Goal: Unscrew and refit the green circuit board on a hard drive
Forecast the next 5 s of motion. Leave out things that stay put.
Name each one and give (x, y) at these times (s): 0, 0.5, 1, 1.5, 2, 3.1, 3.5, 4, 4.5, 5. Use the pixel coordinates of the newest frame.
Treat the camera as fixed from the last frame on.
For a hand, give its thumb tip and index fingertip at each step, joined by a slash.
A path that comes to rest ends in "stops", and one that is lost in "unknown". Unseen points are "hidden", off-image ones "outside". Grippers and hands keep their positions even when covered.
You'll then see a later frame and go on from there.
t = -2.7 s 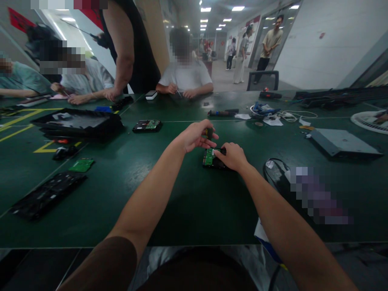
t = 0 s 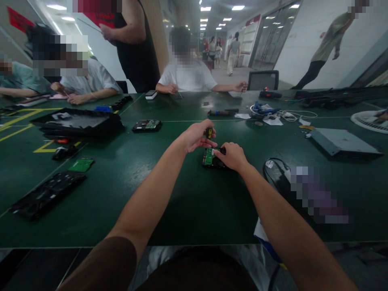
left hand: (214, 124)/(215, 130) (213, 123)/(214, 129) (213, 124)/(214, 129) (213, 124)/(215, 131) (213, 125)/(212, 128) (209, 123)/(213, 129) (211, 124)/(215, 128) (210, 122)/(215, 126) (211, 120)/(214, 122) (211, 120)/(211, 123)

